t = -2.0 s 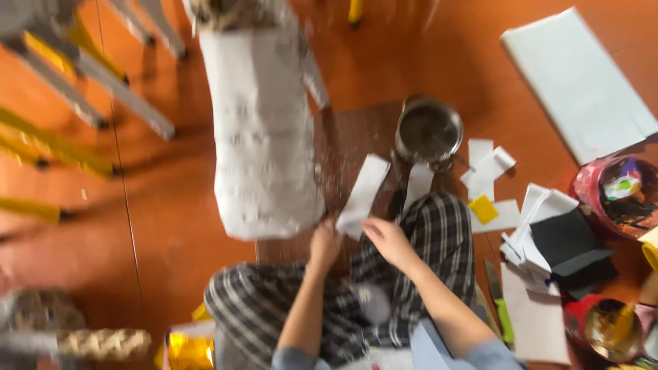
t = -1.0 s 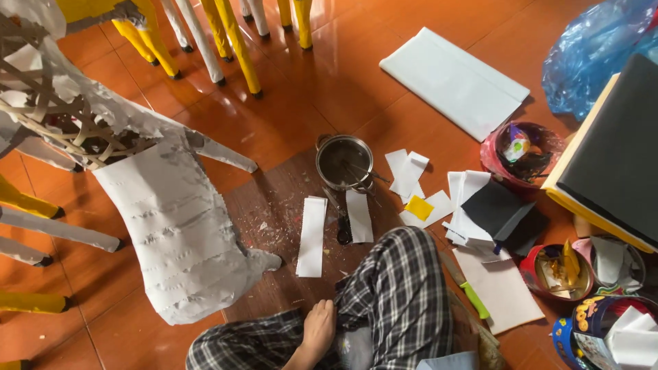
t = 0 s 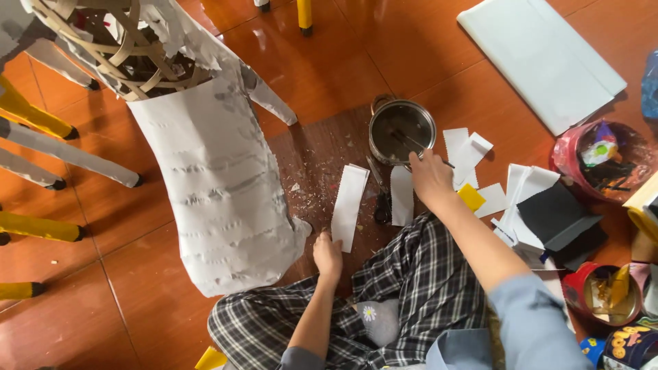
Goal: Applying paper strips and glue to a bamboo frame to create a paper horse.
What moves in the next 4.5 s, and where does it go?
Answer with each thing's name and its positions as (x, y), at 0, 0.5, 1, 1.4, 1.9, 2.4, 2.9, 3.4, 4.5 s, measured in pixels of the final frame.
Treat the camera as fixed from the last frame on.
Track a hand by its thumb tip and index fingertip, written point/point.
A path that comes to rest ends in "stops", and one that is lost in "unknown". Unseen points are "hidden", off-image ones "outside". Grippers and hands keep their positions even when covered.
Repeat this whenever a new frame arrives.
long white paper strip: (349, 208) (354, 205) (341, 214) (345, 216) (343, 209) (341, 214) (344, 219) stops
thin dark glue brush: (408, 150) (394, 175) (387, 187) (346, 203) (363, 252) (377, 271) (341, 201) (342, 199) (402, 163)
left hand: (343, 243)/(330, 238) (338, 238)/(335, 242) (337, 243)/(336, 247) (346, 236)/(345, 240) (344, 236)/(348, 233) (343, 236)/(346, 234) (343, 244)/(344, 241) stops
right hand: (424, 171)/(415, 160) (400, 192)/(397, 188) (396, 192)/(385, 188) (372, 227)/(359, 209) (392, 276)/(381, 261) (401, 303)/(389, 283) (362, 234)/(352, 214) (354, 220)/(356, 225) (413, 191)/(409, 178)

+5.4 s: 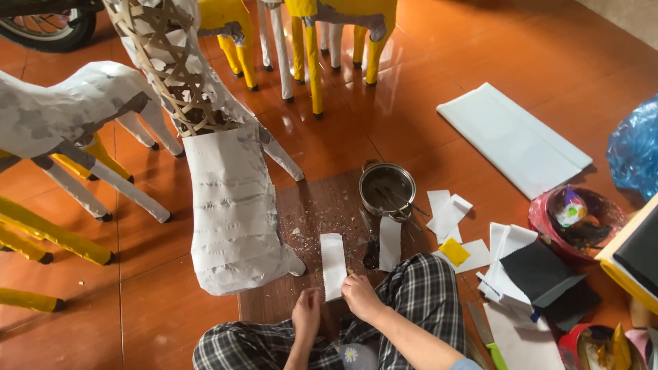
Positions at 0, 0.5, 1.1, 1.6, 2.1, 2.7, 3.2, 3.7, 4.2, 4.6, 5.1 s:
long white paper strip: (333, 266) (332, 267) (331, 265) (317, 253) (257, 227) (222, 149) (228, 154) (226, 155) (227, 159) (233, 152) hidden
stack of white paper strips: hidden hidden (338, 285) (340, 270) stops
left hand: (320, 297)/(316, 294) (333, 305)/(333, 301) (319, 287)/(317, 285) (293, 264)/(296, 256) (194, 224)/(194, 222) (185, 137)/(196, 147) (190, 132)/(203, 141) (192, 135)/(203, 144) (198, 137)/(201, 136) (177, 157)/(179, 154) (270, 323)/(277, 324)
right hand: (345, 294)/(345, 298) (348, 294)/(345, 296) (347, 316)/(337, 312) (332, 241)/(328, 243) (305, 185)/(306, 186) (248, 127)/(256, 135) (255, 134)/(263, 140) (257, 139)/(250, 114) (255, 141)/(247, 118) (276, 143)/(273, 123) (365, 251)/(364, 251)

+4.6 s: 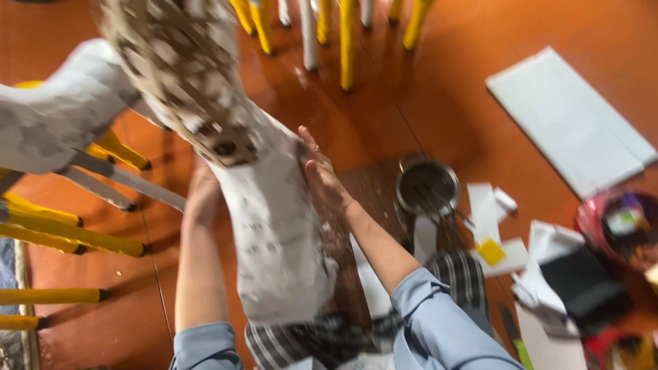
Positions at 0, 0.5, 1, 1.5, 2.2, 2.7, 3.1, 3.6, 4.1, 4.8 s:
thin dark glue brush: (431, 201) (431, 201) (431, 201) (431, 201) (431, 201) (431, 201) (431, 201) (431, 201) (431, 193) (408, 209)
white paper strip with folded end: (490, 213) (490, 213) (490, 213) (471, 198) (527, 271) (456, 315) (390, 293) (368, 293) (357, 260) (356, 255)
white paper strip: (425, 238) (425, 238) (425, 238) (425, 238) (425, 238) (412, 231) (384, 262) (367, 283) (355, 256) (355, 251)
left hand: (186, 163)/(186, 156) (298, 333)/(304, 331) (384, 321)/(385, 318) (382, 322)/(382, 314) (405, 259)/(393, 256) (407, 244)/(402, 240) (379, 295)/(367, 270) (366, 292)/(362, 291) (354, 272)/(349, 269) (344, 268)/(342, 266)
right hand: (310, 166)/(303, 134) (395, 261)/(394, 260) (488, 210)/(487, 205) (496, 181)/(493, 178) (509, 235)/(509, 235) (440, 269)/(438, 267) (402, 251)/(395, 246) (368, 261)/(371, 249) (428, 207)/(424, 203) (413, 226)/(415, 214)

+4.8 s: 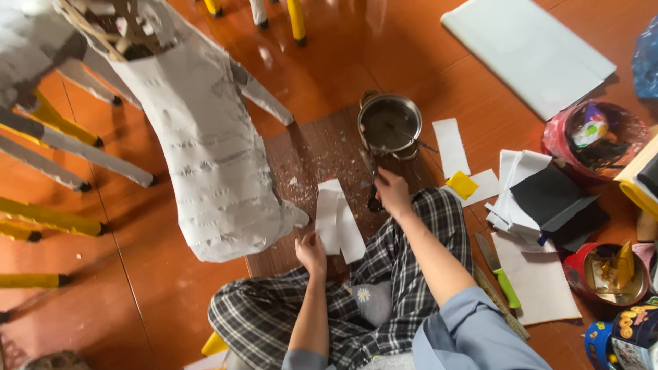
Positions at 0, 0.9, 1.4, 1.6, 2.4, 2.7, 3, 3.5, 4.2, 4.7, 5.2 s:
thin dark glue brush: (371, 164) (331, 203) (323, 214) (337, 250) (316, 213) (326, 208) (320, 202) (317, 213) (331, 207) (382, 145) (382, 145)
white paper strip: (328, 219) (321, 218) (325, 219) (325, 219) (323, 223) (324, 222) (324, 223) (326, 223) (324, 223) (319, 228) (316, 226)
left hand: (318, 236)/(316, 235) (323, 232)/(317, 228) (325, 231)/(326, 235) (325, 232)/(329, 235) (323, 238)/(325, 238) (322, 238)/(326, 238) (322, 237)/(327, 238) (322, 237)/(327, 238) (322, 237)/(326, 237) (317, 243)/(324, 239) (310, 247)/(313, 242)
right hand: (377, 180)/(379, 170) (362, 222)/(351, 209) (355, 240)/(344, 225) (370, 274)/(361, 263) (346, 237)/(334, 221) (352, 239)/(340, 221) (346, 231)/(333, 216) (343, 234)/(331, 222) (359, 228)/(346, 215) (380, 186)/(374, 186) (329, 242)/(330, 246)

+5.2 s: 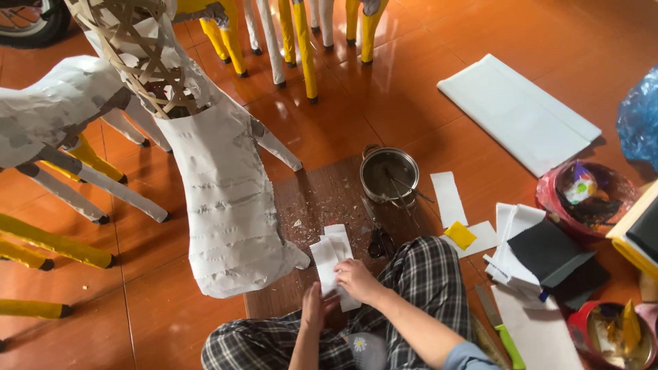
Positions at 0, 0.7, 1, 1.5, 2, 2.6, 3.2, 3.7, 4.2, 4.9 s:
white paper strip with folded end: (334, 263) (331, 277) stops
white paper strip: (325, 266) (305, 275) (246, 241) (166, 129) (182, 126) (187, 126) (190, 129) (175, 115) (178, 115) (185, 117)
left hand: (317, 287)/(321, 282) (288, 297)/(288, 287) (229, 262)/(229, 253) (157, 131)/(169, 128) (168, 118)/(181, 120) (167, 114)/(181, 119) (170, 111)/(183, 103) (153, 123)/(170, 101) (147, 120)/(170, 98) (141, 113)/(169, 92)
right hand: (337, 283)/(337, 287) (329, 261)/(328, 256) (308, 208)/(303, 206) (235, 114)/(244, 121) (237, 111)/(244, 116) (241, 102)/(244, 112) (240, 106)/(230, 88) (229, 96)/(230, 97) (237, 116)/(226, 97) (244, 111)/(236, 91)

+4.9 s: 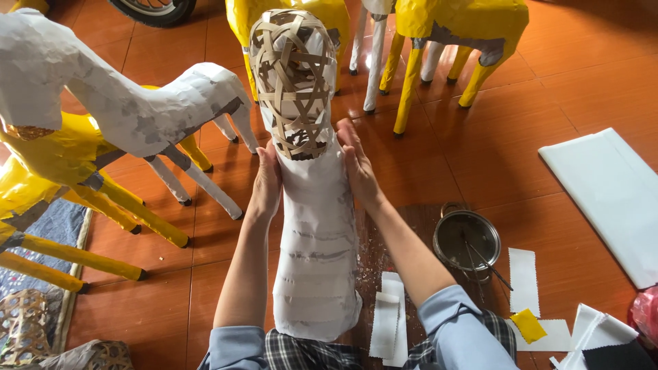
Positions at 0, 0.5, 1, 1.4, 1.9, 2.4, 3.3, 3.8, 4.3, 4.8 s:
thin dark glue brush: (471, 258) (471, 258) (471, 258) (471, 258) (471, 258) (471, 258) (471, 258) (469, 242) (470, 243) (449, 266)
left hand: (260, 144)/(284, 119) (259, 147)/(282, 126) (228, 186)/(230, 167) (364, 339)/(374, 348) (351, 324)/(351, 324) (354, 324)/(358, 323) (361, 313)/(374, 317) (368, 318)/(368, 313) (363, 316)/(370, 315) (365, 324)/(366, 311)
right hand: (348, 148)/(343, 122) (330, 169)/(331, 127) (375, 203)/(377, 176) (373, 341)/(374, 340) (372, 330)/(369, 328) (374, 336)/(370, 324) (368, 334)/(363, 330) (465, 257)/(467, 254) (470, 259)/(472, 246) (446, 281)/(449, 268)

